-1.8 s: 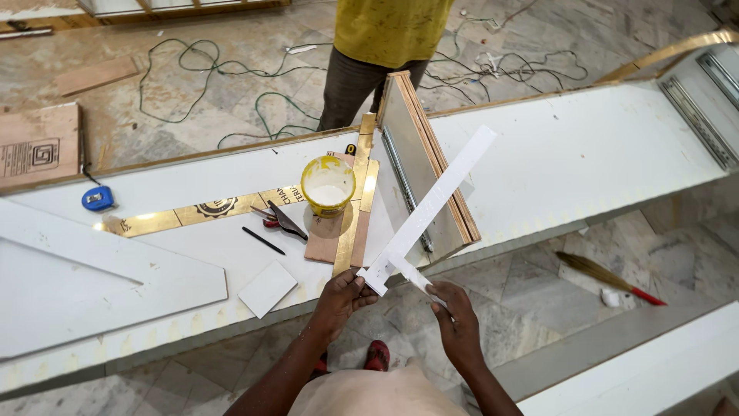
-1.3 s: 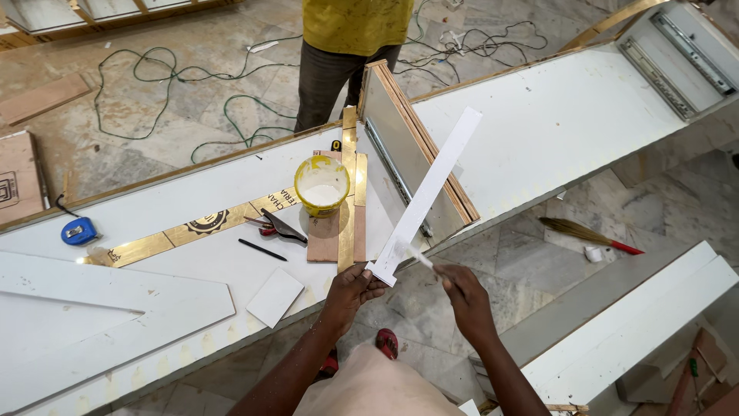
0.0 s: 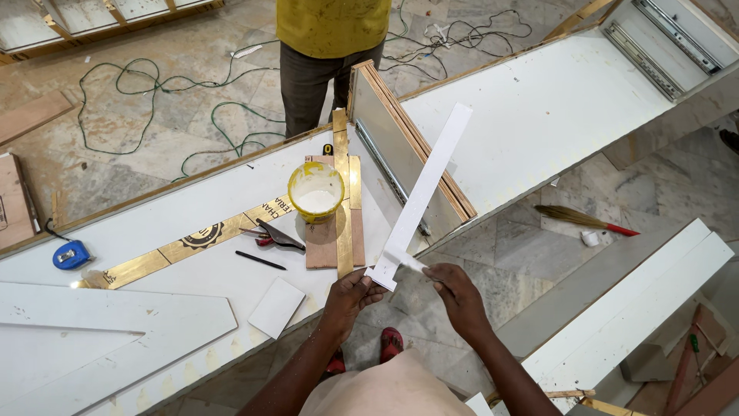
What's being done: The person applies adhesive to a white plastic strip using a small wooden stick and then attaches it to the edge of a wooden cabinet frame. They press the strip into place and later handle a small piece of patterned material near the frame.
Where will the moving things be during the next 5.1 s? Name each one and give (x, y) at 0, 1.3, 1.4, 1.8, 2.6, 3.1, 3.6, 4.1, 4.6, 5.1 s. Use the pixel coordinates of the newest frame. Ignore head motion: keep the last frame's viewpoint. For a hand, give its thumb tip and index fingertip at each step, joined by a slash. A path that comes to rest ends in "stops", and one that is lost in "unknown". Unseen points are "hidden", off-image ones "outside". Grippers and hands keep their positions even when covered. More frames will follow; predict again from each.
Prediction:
long white laminate strip with marble-patterned face: (425, 192) (424, 208) (421, 207) (422, 203) (425, 205) (428, 205) (429, 206) (428, 212) (427, 202) (423, 200)
small flat glue spreader stick: (412, 263) (445, 290) (444, 290) (450, 300) (449, 320) (416, 341) (425, 340) (421, 317) (412, 331) (404, 331)
left hand: (369, 278)/(379, 272) (385, 302)/(390, 301) (387, 305)/(393, 302) (389, 306)/(395, 308) (409, 252)/(427, 260) (413, 255)/(432, 263) (412, 258)/(429, 265) (411, 261)/(427, 270) (410, 255)/(428, 260) (412, 255)/(428, 259)
right hand: (434, 291)/(425, 276) (427, 311)/(420, 305) (422, 309)/(417, 304) (421, 313)/(421, 309) (436, 350)/(444, 336) (407, 372)/(423, 351) (414, 368)/(431, 347) (415, 351)/(429, 333) (403, 361)/(421, 342) (396, 366)/(413, 346)

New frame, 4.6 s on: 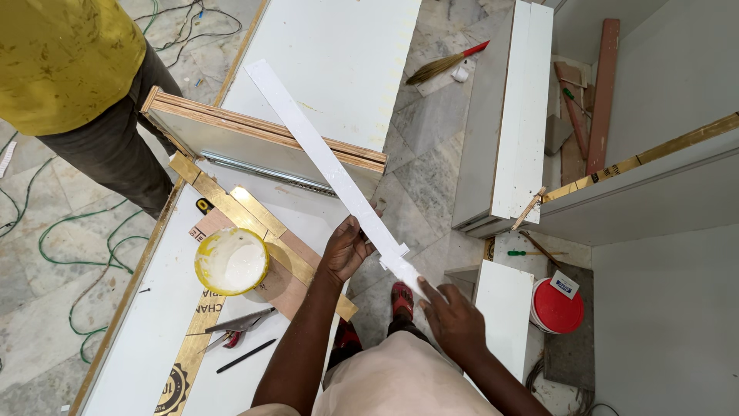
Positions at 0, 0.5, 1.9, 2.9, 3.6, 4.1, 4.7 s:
small flat glue spreader stick: (409, 276) (403, 283) (429, 264) (429, 260) (436, 270) (419, 274) (413, 289)
right hand: (422, 305)/(423, 278) (421, 315)/(420, 288) (437, 294)/(439, 273) (442, 286)/(439, 264) (450, 295)/(447, 273) (439, 306)/(437, 283) (429, 316)/(428, 294)

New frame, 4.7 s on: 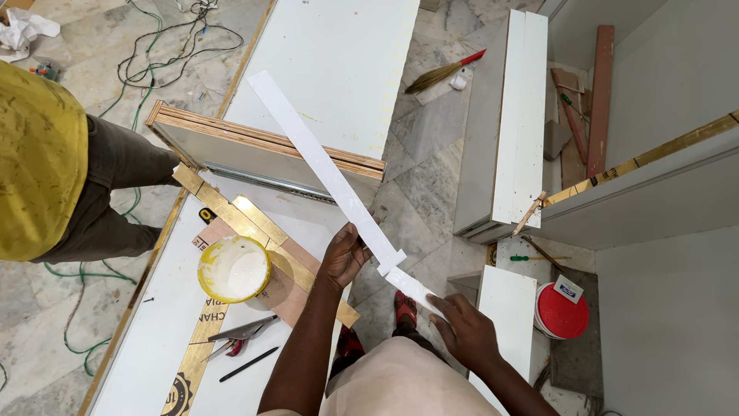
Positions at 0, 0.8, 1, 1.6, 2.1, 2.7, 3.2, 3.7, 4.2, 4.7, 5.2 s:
long white laminate strip with marble-patterned face: (323, 169) (321, 174) (321, 171) (318, 168) (318, 170) (316, 171) (316, 171) (316, 176) (311, 173) (338, 193) (333, 204)
small flat glue spreader stick: (413, 290) (431, 276) (423, 270) (423, 281) (409, 282) (409, 285) (412, 298) (430, 276) (436, 280) (448, 231) (367, 136)
left hand: (353, 225)/(368, 214) (352, 228)/(366, 215) (352, 228)/(366, 215) (353, 228)/(368, 214) (354, 224)/(368, 210) (355, 225)/(367, 210) (355, 224)/(369, 210) (350, 227)/(365, 213) (349, 234)/(356, 220) (345, 248)/(360, 229) (322, 267)/(339, 250)
right hand: (429, 317)/(428, 294) (438, 300)/(439, 278) (440, 297)/(440, 278) (433, 310)/(439, 289) (415, 307)/(428, 286) (421, 313)/(428, 296) (428, 322)/(431, 304) (440, 300)/(446, 285) (451, 305)/(455, 289) (464, 256)/(467, 239) (396, 144)/(384, 128)

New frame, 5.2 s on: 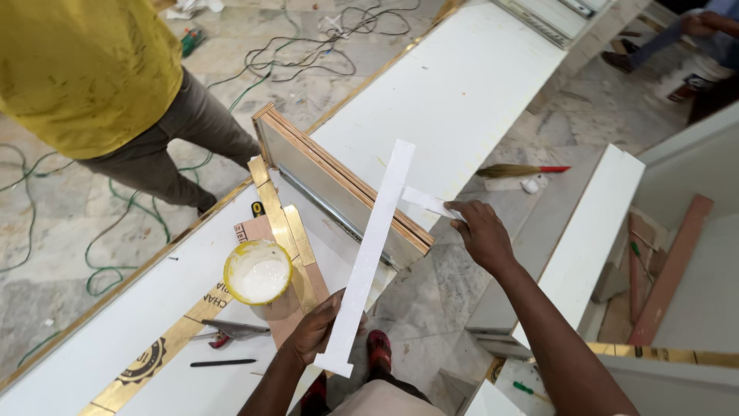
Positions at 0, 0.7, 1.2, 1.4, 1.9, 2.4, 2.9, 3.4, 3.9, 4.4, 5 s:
long white laminate strip with marble-patterned face: (373, 248) (366, 254) (366, 255) (367, 257) (366, 256) (368, 256) (365, 260) (361, 263) (356, 263) (341, 227) (196, 247)
small flat glue spreader stick: (431, 205) (410, 201) (413, 206) (409, 209) (410, 212) (416, 161) (419, 153) (408, 131) (415, 171) (452, 170) (286, 250)
left hand: (337, 300)/(358, 291) (329, 306)/(351, 295) (330, 306)/(352, 297) (331, 307)/(353, 297) (334, 306)/(359, 296) (334, 309)/(358, 298) (333, 311)/(353, 300) (330, 316)/(350, 304) (329, 318)/(346, 306) (320, 298)/(343, 273) (202, 353)/(224, 315)
right hand: (453, 223)/(449, 206) (432, 217)/(427, 205) (436, 216)/(428, 205) (436, 220)/(430, 208) (434, 222)/(427, 210) (435, 173)/(439, 161) (442, 167)/(443, 155) (429, 147)/(432, 136) (434, 185)/(435, 174) (482, 193)/(486, 180) (318, 247)/(317, 237)

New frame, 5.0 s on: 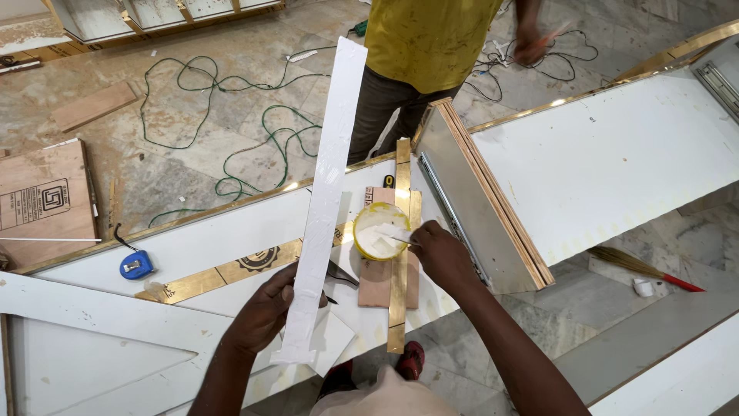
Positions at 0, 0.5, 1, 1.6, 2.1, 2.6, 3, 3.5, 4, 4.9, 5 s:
long white laminate strip with marble-patterned face: (326, 196) (368, 203) (479, 163) (464, 235) (430, 232) (431, 224) (431, 225) (429, 224) stops
small flat glue spreader stick: (393, 238) (398, 240) (358, 275) stops
left hand: (291, 286)/(314, 265) (340, 283)/(356, 258) (408, 278)/(407, 223) (402, 209)/(422, 180) (392, 190)/(415, 178) (407, 173)/(419, 175) (407, 179)/(413, 180) (407, 180)/(413, 182) (392, 186)/(424, 151) (389, 155)/(382, 142) (390, 155)/(382, 141)
right hand: (413, 250)/(416, 241) (416, 238)/(425, 218) (578, 295)/(593, 280) (500, 297)/(527, 253) (448, 299)/(469, 270) (441, 286)/(465, 269) (443, 285)/(465, 274) (441, 288)/(463, 282) (442, 288)/(464, 280) stops

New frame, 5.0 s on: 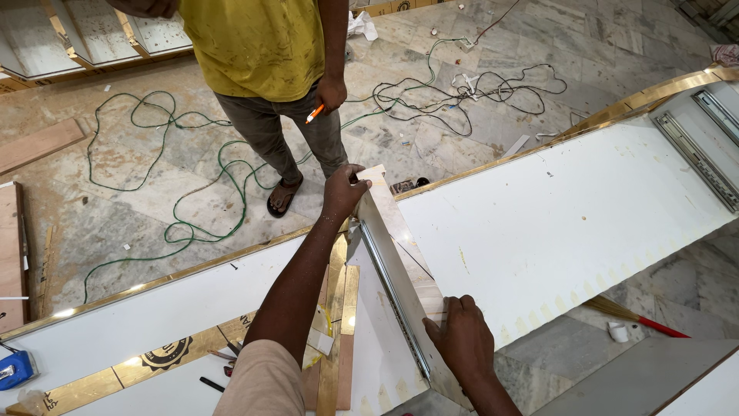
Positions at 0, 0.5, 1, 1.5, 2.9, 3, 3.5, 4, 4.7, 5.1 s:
long white laminate strip with marble-patterned face: (406, 250) (406, 251) (408, 255) (372, 233) (344, 281) (344, 291) (343, 384) outside outside hidden
left hand: (370, 183)/(362, 169) (369, 184)/(363, 174) (374, 188)/(363, 173) (371, 271)/(352, 262) (363, 328)/(350, 323) (363, 331)/(347, 321) (373, 351)/(354, 325) (343, 361)/(331, 336) (234, 414)/(210, 384) outside
right hand: (427, 325)/(450, 309) (425, 328)/(447, 318) (423, 329)/(447, 315) (460, 318)/(455, 309) (377, 323)/(378, 315) (378, 323)/(378, 315) (382, 327)/(379, 316) (360, 290)/(362, 276) (279, 377)/(260, 346) outside

